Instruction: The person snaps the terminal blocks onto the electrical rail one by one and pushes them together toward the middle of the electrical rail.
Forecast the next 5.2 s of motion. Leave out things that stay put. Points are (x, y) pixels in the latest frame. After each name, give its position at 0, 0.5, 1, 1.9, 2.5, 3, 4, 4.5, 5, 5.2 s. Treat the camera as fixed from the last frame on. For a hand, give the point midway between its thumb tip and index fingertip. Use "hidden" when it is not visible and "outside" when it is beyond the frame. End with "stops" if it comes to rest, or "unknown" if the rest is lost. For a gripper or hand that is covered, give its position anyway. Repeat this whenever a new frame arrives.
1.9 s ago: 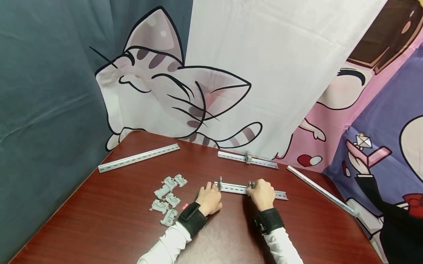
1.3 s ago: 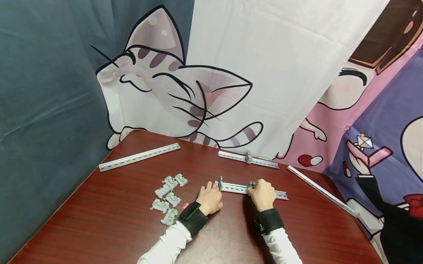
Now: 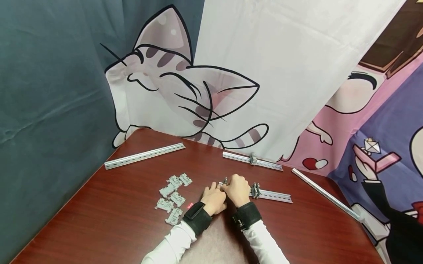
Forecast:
slotted metal rail: (256, 193) (256, 193) (256, 193) (256, 193) (256, 193) (256, 193) (256, 193) (256, 190) (255, 183) (255, 180)
gray terminal block: (225, 184) (233, 185) (242, 186) (251, 188) (253, 188) (254, 188) (254, 188) (253, 185) (253, 179) (253, 176)
left hand: (218, 204) (218, 198) (218, 198) (219, 198) (219, 197) (219, 199) (173, 150) (160, 153) (164, 158) (165, 160)
right hand: (221, 188) (229, 189) (238, 190) (249, 192) (250, 193) (251, 193) (252, 194) (251, 190) (250, 183) (250, 180)

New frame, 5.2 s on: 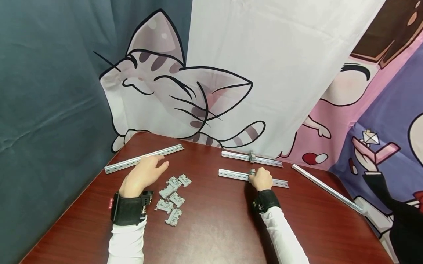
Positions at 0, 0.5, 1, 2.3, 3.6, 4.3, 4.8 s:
slotted metal rail: (254, 178) (254, 173) (254, 171) stops
gray terminal block: (252, 174) (252, 170) (252, 167) stops
left hand: (161, 161) (162, 164) (165, 165) (168, 171) (173, 171) (174, 174) (177, 176)
right hand: (249, 178) (250, 171) (250, 169) (251, 166) (280, 176) (301, 179) (300, 179)

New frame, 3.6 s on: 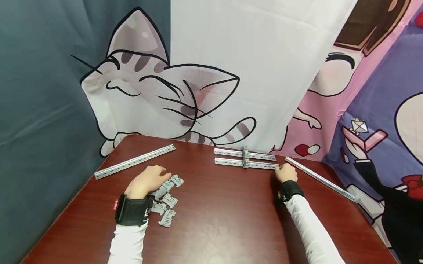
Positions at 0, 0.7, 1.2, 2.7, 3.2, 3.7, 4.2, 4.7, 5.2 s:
slotted metal rail: (321, 179) (321, 179) (320, 178) (320, 193) (318, 194) (309, 193) (300, 192) (291, 190) (279, 187)
left hand: (163, 173) (164, 176) (168, 177) (171, 179) (172, 181) stops
right hand: (273, 170) (294, 172) (293, 172) (298, 191) (295, 193) unknown

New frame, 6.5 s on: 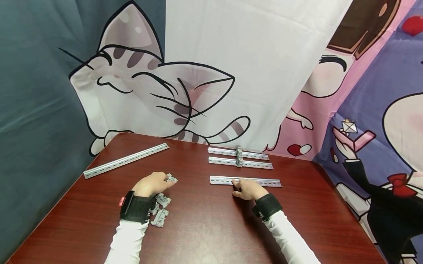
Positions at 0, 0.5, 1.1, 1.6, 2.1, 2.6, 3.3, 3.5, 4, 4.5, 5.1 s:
slotted metal rail: (245, 182) (234, 182) stops
gray terminal block: (172, 179) (172, 179) (173, 182) (175, 180) (181, 182) (197, 178) (200, 181) (200, 180) (199, 178) hidden hidden
left hand: (165, 183) (165, 182) (163, 185) (170, 183) (175, 187) (189, 183) (188, 198) (188, 198) (190, 196) (189, 196) (187, 193)
right hand: (227, 187) (215, 188) (211, 191) (212, 192) (200, 180) (193, 178) (196, 180) (196, 180) (192, 180) stops

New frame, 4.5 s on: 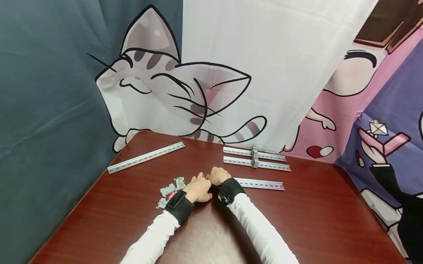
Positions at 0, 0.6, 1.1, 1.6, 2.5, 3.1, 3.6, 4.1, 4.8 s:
gray terminal block: (180, 182) (180, 182) (180, 182) (180, 183) (198, 175) (206, 176) (223, 176) stops
left hand: (203, 195) (201, 191) (181, 176) (177, 184) (195, 176) (204, 176) (202, 184) (204, 193) (204, 195)
right hand: (205, 179) (205, 180) (205, 181) (205, 180) (207, 169) (204, 175) (219, 175) (222, 178) (215, 180)

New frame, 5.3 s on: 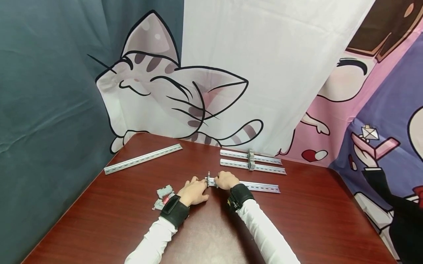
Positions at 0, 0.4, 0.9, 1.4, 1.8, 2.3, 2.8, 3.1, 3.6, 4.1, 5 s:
gray terminal block: (176, 200) (176, 200) (176, 200) (176, 200) (176, 200) (176, 200) (176, 200) (176, 200) (181, 200) (197, 198) (222, 201)
left hand: (201, 195) (201, 195) (202, 194) (201, 193) (202, 193) (193, 187) (176, 189) (169, 199) (175, 202) (191, 199) (214, 200)
right hand: (212, 181) (212, 181) (212, 180) (212, 181) (212, 182) (212, 182) (212, 183) (211, 181) (212, 179) (213, 184) (217, 199)

